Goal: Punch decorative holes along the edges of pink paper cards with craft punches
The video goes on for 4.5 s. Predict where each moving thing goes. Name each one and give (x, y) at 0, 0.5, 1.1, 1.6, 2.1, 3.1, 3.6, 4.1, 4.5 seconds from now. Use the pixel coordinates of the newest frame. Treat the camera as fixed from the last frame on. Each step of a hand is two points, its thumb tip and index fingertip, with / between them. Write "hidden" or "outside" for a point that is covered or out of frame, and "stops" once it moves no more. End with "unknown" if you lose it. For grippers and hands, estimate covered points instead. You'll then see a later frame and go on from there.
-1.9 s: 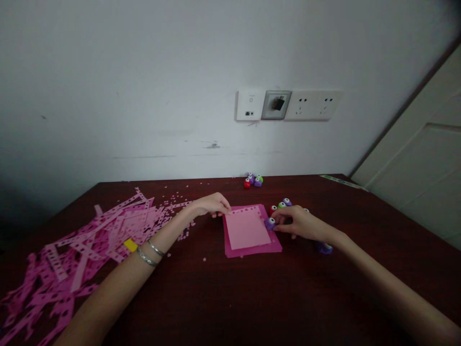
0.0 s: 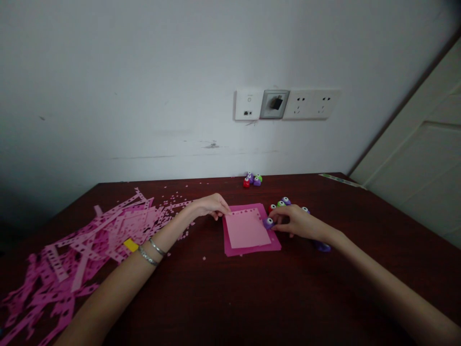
left hand: (232, 216)/(231, 216) (239, 219)/(235, 213) (249, 240)/(245, 224) (249, 239)/(245, 224) (260, 219)/(248, 222) (266, 227)/(263, 232) (263, 227)/(260, 229) (269, 222)/(256, 227) (253, 237)/(242, 228)
right hand: (272, 226)/(269, 224) (270, 228)/(267, 225) (268, 229)/(264, 225) (268, 228)/(265, 225) (271, 223)/(276, 226) (261, 221)/(280, 234) (260, 221)/(279, 234) (269, 225)/(278, 228) (270, 230)/(265, 224)

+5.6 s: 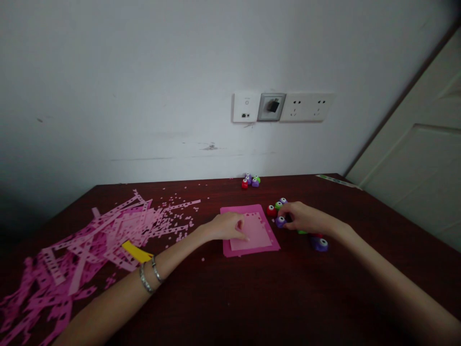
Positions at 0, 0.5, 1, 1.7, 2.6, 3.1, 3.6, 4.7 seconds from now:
red craft punch: (245, 185) (245, 185) (244, 185) (245, 184) (251, 201) (255, 209) (257, 208) (268, 208)
left hand: (249, 243)/(241, 230) (247, 234)/(241, 227) (243, 190)/(242, 183) (245, 188)/(244, 187) (251, 208)/(247, 203) (255, 215)/(251, 208) (260, 217)/(254, 209) (233, 214)/(230, 212)
right hand: (285, 226)/(281, 223) (276, 218)/(274, 220) (273, 222)/(272, 227) (272, 223)/(271, 228) (272, 206)/(268, 209) (264, 212)/(256, 212) (259, 213)/(255, 215) (267, 213)/(269, 213)

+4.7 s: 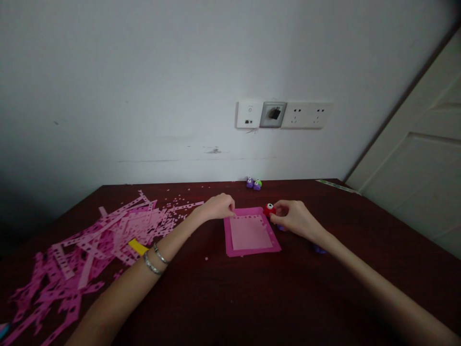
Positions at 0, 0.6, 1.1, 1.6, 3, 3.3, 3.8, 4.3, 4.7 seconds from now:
red craft punch: (270, 210) (275, 229) (273, 230) (274, 230) (274, 229) (274, 229) (271, 234) stops
left hand: (236, 216)/(232, 214) (235, 220)/(230, 217) (233, 221)/(230, 218) (234, 222)/(231, 219) (234, 214)/(234, 213) (234, 214)/(234, 214) (235, 217)/(235, 217) (249, 249)/(247, 230) (248, 249)/(248, 230)
right hand: (269, 215)/(271, 215) (277, 236)/(275, 231) (276, 237)/(274, 234) (277, 237)/(270, 232) (277, 236)/(269, 229) (278, 236)/(270, 231) (276, 240)/(269, 235) stops

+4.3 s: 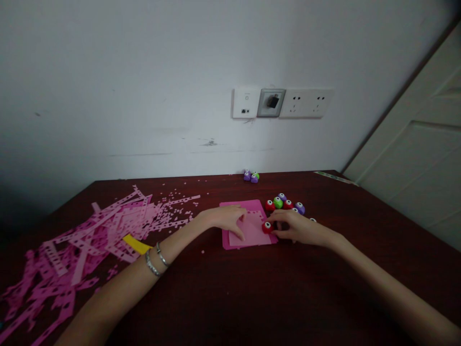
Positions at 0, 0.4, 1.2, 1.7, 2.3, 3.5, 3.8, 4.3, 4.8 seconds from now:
left hand: (245, 242)/(244, 223) (244, 241)/(245, 223) (247, 238)/(245, 221) (263, 220)/(253, 226) (274, 228)/(259, 237) (274, 229)/(259, 235) (273, 227)/(258, 233) (268, 224)/(256, 234) (275, 227)/(261, 237)
right hand: (274, 231)/(264, 228) (272, 234)/(263, 229) (270, 233)/(262, 224) (266, 221)/(279, 235) (266, 229)/(276, 238) (264, 230)/(273, 236) (265, 230)/(274, 235) (265, 225)/(276, 238) (269, 228)/(275, 235)

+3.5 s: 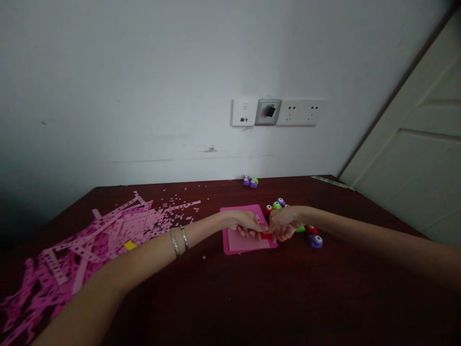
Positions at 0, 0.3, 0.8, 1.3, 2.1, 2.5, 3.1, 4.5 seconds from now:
light pink paper card: (247, 236) (247, 236) (247, 236) (247, 236) (247, 236) (247, 236) (250, 234) (249, 223)
red craft punch: (267, 235) (266, 234) (268, 233) (268, 234) (268, 234) (268, 232) (268, 233) (269, 220)
left hand: (274, 233)/(260, 240) (273, 231)/(259, 238) (268, 229)/(257, 239) (275, 232)/(261, 242) (275, 233)/(260, 240) (260, 238)/(253, 223) (250, 242)/(247, 217) (236, 204)/(230, 193)
right hand: (264, 235)/(274, 240) (266, 235)/(274, 240) (265, 229)/(277, 242) (269, 233)/(276, 240) (272, 234)/(279, 242) (272, 231)/(282, 236) (273, 239)/(266, 233) (273, 225)/(269, 220)

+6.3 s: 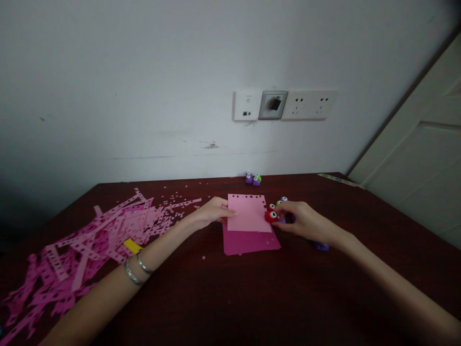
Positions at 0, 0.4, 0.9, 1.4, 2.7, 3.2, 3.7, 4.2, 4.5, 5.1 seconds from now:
light pink paper card: (249, 213) (247, 213) (246, 213) (247, 223) (247, 232) stops
red craft punch: (272, 216) (273, 217) (282, 223) (289, 233) (293, 238) (293, 238) (293, 238) (293, 238) (293, 238) hidden
lavender craft punch: (249, 180) (249, 180) (249, 180) (249, 180) (249, 179) (248, 179) (236, 170) (238, 205) (246, 214) (258, 225)
left hand: (239, 215)/(242, 213) (238, 214)/(241, 212) (237, 215)/(239, 214) (238, 226)/(237, 210) (248, 184)/(249, 180) (248, 183)/(248, 180) (238, 174)/(235, 171) (240, 211)/(239, 203) (247, 219)/(245, 211) (259, 234)/(258, 222)
right hand: (275, 224)/(273, 218) (276, 223)/(276, 220) (286, 229)/(286, 224) (296, 237)/(292, 232) (280, 227)/(286, 234) (279, 227)/(286, 235) (281, 224)/(287, 232) (281, 223)/(287, 230) (278, 216)/(278, 219) (265, 231)/(262, 224)

